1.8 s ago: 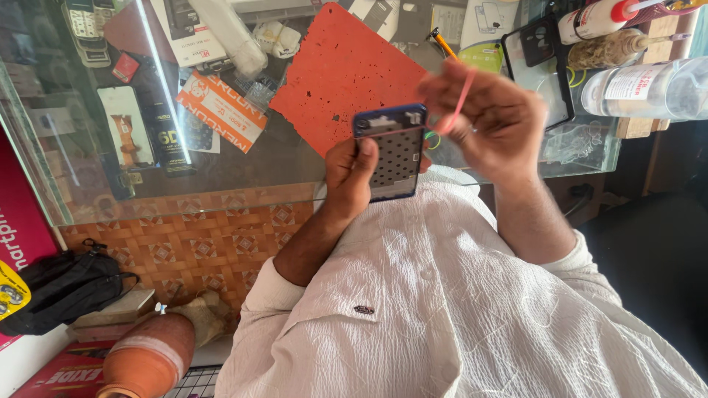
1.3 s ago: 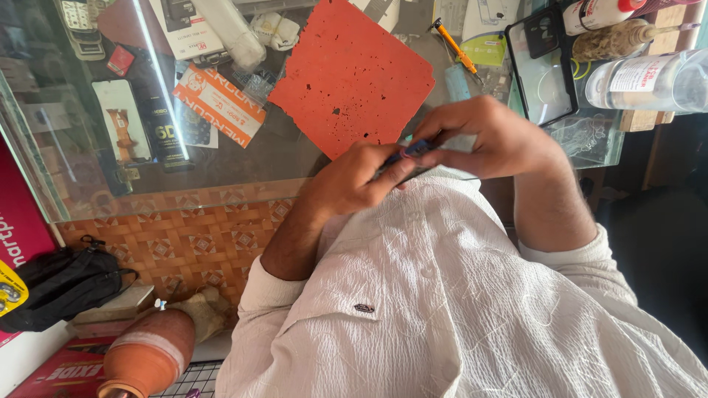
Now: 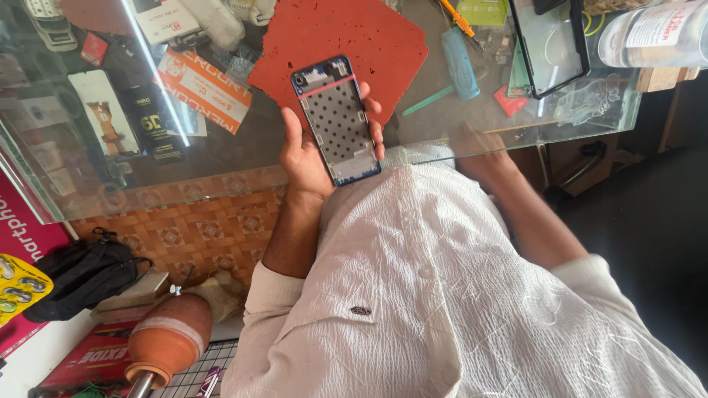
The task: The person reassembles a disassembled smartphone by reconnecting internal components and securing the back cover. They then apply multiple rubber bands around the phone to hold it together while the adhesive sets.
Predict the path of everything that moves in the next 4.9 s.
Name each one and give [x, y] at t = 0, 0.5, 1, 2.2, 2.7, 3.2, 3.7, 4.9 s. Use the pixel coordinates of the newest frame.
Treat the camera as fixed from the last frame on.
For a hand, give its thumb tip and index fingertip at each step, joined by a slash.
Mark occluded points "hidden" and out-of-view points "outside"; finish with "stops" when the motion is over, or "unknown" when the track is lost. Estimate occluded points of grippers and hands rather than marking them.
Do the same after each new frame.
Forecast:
blue smartphone: [336, 122] [388, 142] [272, 125] [410, 137] [426, 152] [364, 128] [414, 150] [323, 118]
pink rubber band: [326, 87] [390, 119] [254, 100] [356, 156] [367, 168] [379, 180] hidden [331, 164]
yellow rubber band: [435, 117] [441, 134] [497, 97] [498, 130] [437, 119] [446, 86] [426, 141] [319, 84]
left hand: [276, 109]/[361, 93] [356, 156]/[418, 120] [248, 139]/[305, 117] [377, 212]/[345, 81] [408, 156]/[417, 115] [359, 118]/[395, 103] [407, 142]/[404, 169] [263, 86]/[343, 88]
right hand: [462, 148]/[459, 140] [456, 131]/[457, 134] [600, 92]/[570, 102] [446, 126]/[452, 142] [419, 160]/[430, 130] [632, 37]/[608, 17] [423, 173]/[421, 120] [395, 92]/[391, 77]

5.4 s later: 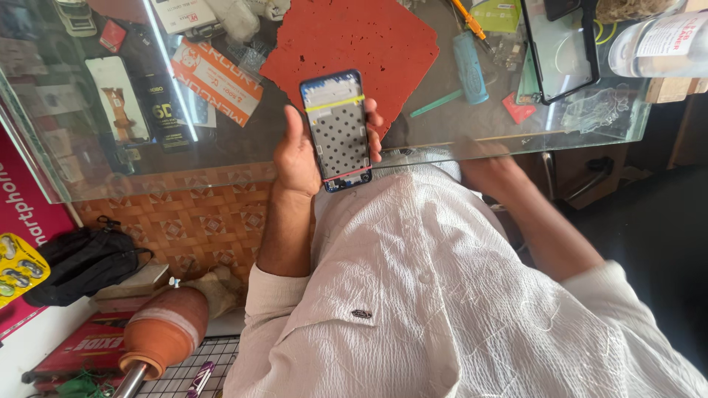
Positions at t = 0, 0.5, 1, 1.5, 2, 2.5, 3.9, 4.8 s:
blue smartphone: [337, 132] [395, 150] [262, 134] [397, 140] [403, 152] [322, 100] [411, 137] [386, 119]
pink rubber band: [347, 174] [385, 187] [286, 172] [304, 169] [323, 166] [342, 162] hidden [344, 100]
yellow rubber band: [334, 104] [399, 135] [251, 116] [270, 100] [291, 81] [313, 62] [436, 136] [428, 137]
yellow rubber band: hidden [451, 134] [489, 106] [439, 109] [415, 113] [436, 110] [403, 137] [397, 129]
left hand: [280, 108]/[369, 110] [351, 148]/[430, 124] [214, 130]/[300, 119] [346, 142]/[410, 131] [429, 174]/[408, 147] [282, 99]/[365, 101] [409, 175]/[388, 116] [281, 97]/[333, 53]
right hand: [466, 157]/[455, 141] [465, 127]/[462, 130] [678, 117]/[652, 116] [417, 172]/[426, 116] [416, 164]/[416, 132] [624, 116]/[590, 140] [444, 190]/[439, 107] [398, 161]/[425, 99]

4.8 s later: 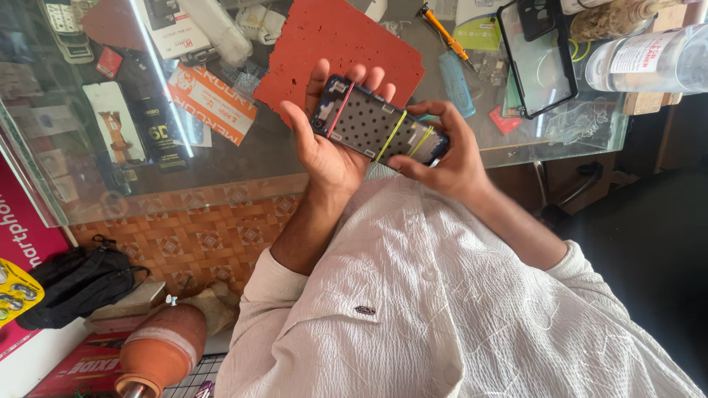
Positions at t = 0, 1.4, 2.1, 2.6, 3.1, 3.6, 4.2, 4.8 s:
blue smartphone: [379, 126] [376, 138] [333, 131] [327, 134] [344, 143] [365, 138] [283, 136] [405, 150]
pink rubber band: [340, 109] [340, 129] [313, 105] [311, 104] [334, 112] [361, 110] [270, 112] hidden
yellow rubber band: [420, 143] [412, 154] [355, 161] [349, 164] [356, 180] [374, 178] [303, 172] hidden
yellow rubber band: [391, 136] [391, 147] [340, 145] [337, 147] [350, 160] [370, 158] [291, 154] hidden
yellow rubber band: hidden hidden hidden hidden hidden [423, 117] [494, 99] [414, 131]
left hand: [279, 108]/[328, 66] [296, 126]/[338, 88] [295, 106]/[346, 102] [282, 107]/[341, 104] [270, 108]/[366, 113] [295, 117]/[400, 124] [210, 115]/[306, 119] [379, 121]/[407, 157]
right hand: [392, 167]/[416, 107] [378, 173]/[400, 111] [453, 164]/[452, 152] [414, 93]/[409, 73] [479, 189]/[471, 178] [438, 126]/[434, 126] outside/[676, 110] [415, 156]/[414, 123]

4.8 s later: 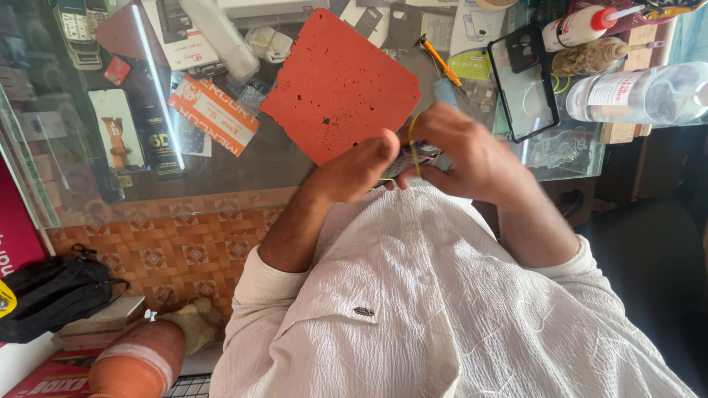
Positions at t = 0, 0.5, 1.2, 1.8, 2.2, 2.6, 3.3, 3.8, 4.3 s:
blue smartphone: [405, 161] [409, 157] [361, 131] [395, 149] [402, 177] [394, 155] [390, 145] [380, 135] [319, 110]
pink rubber band: hidden hidden [354, 95] [398, 122] [424, 156] [418, 130] [404, 106] [386, 98] [305, 79]
yellow rubber band: hidden hidden [373, 182] [387, 193] [371, 203] [368, 193] [373, 188] [370, 180] [335, 147]
yellow rubber band: hidden hidden [368, 156] [390, 174] [389, 190] [382, 173] [381, 163] [374, 155] [326, 126]
yellow rubber band: [414, 144] [407, 135] [474, 100] [463, 119] [409, 175] [403, 150] [396, 127] [382, 121] [313, 97]
left hand: [382, 133]/[404, 170] [433, 174]/[405, 178] [306, 112]/[393, 117] [347, 124]/[423, 135] [394, 151]/[408, 187] [373, 129]/[415, 146] [358, 106]/[418, 124] [343, 108]/[403, 121] [271, 101]/[336, 98]
right hand: [414, 167]/[415, 136] [413, 173]/[415, 140] [571, 88]/[600, 31] [456, 172]/[436, 76] [414, 180]/[406, 149] [455, 129]/[438, 110] [430, 140]/[436, 130] [430, 139]/[433, 133] [465, 206]/[463, 199]

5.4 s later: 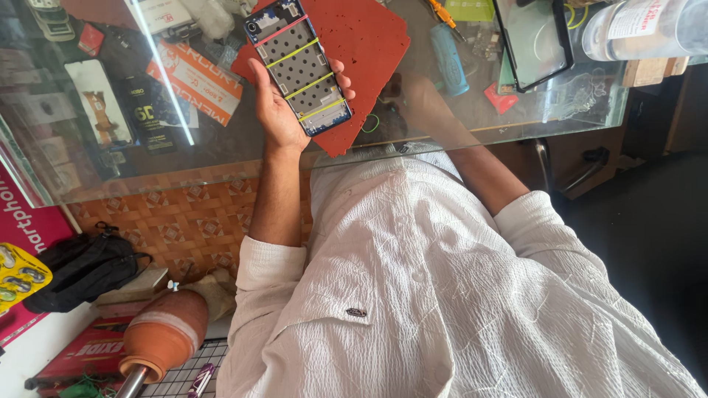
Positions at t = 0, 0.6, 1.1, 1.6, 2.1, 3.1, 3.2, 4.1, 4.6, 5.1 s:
blue smartphone: [300, 66] [325, 86] [383, 123] [349, 104] [346, 104] [341, 108] [334, 106] [332, 84] [356, 101] [389, 165]
pink rubber band: [281, 31] [316, 53] [383, 106] [334, 114] [320, 107] [291, 92] [290, 88] [306, 56] [349, 66] [401, 143]
yellow rubber band: [321, 108] [339, 129] [381, 157] hidden hidden [392, 124] [384, 129] [363, 120] [364, 145] hidden
yellow rubber band: [310, 85] [333, 107] [382, 142] hidden hidden [358, 114] [353, 110] [351, 98] [362, 122] hidden
yellow rubber band: [292, 53] [323, 76] [383, 121] hidden hidden [318, 99] [314, 96] [326, 72] [360, 87] hidden
yellow rubber band: hidden hidden [401, 76] [366, 88] [354, 85] hidden hidden [337, 59] [404, 87] hidden
left hand: [244, 60]/[316, 47] [266, 77]/[356, 60] [336, 118]/[409, 87] [362, 98]/[359, 80] [334, 80]/[331, 66] [243, 86]/[279, 56] [235, 83]/[285, 52] [317, 78]/[304, 45] [344, 84]/[360, 63] [393, 171]/[391, 147]
right hand: [396, 98]/[384, 72] [479, 156]/[477, 152] [428, 81]/[434, 79] [388, 97]/[394, 92] [387, 101]/[391, 99] [384, 123]/[391, 113] [390, 123]/[393, 121] [385, 109]/[390, 94] [421, 74]/[431, 68] [423, 61]/[432, 60]

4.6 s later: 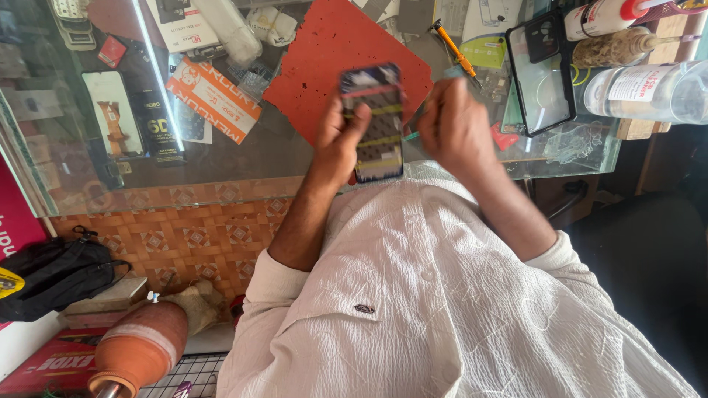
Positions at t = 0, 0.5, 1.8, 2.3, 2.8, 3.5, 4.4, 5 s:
blue smartphone: [374, 122] [406, 182] [390, 141] [398, 147] [406, 158] [404, 166] [407, 166] [416, 154]
pink rubber band: [371, 91] [419, 162] [445, 128] [453, 129] [436, 139] [422, 145] [419, 144] [435, 118]
yellow rubber band: [378, 163] hidden [345, 156] [350, 167] [363, 184] [382, 207] [381, 204] [387, 202]
yellow rubber band: [378, 142] hidden [379, 146] [385, 156] [387, 173] [395, 191] [397, 190] [405, 179]
yellow rubber band: [378, 109] hidden [421, 134] [426, 140] [418, 155] [415, 167] [416, 167] [422, 140]
left hand: [365, 106]/[379, 89] [408, 187]/[411, 165] [358, 156]/[335, 86] [360, 162]/[358, 131] [407, 168]/[393, 120] [394, 144]/[402, 138] [398, 144]/[396, 137] [388, 144]/[402, 115]
right hand: [431, 102]/[441, 98] [435, 91]/[443, 91] [462, 128]/[448, 125] [474, 125]/[457, 120] [457, 136]/[452, 136] [442, 140]/[435, 136] [438, 139]/[433, 138] [497, 96]/[437, 95]

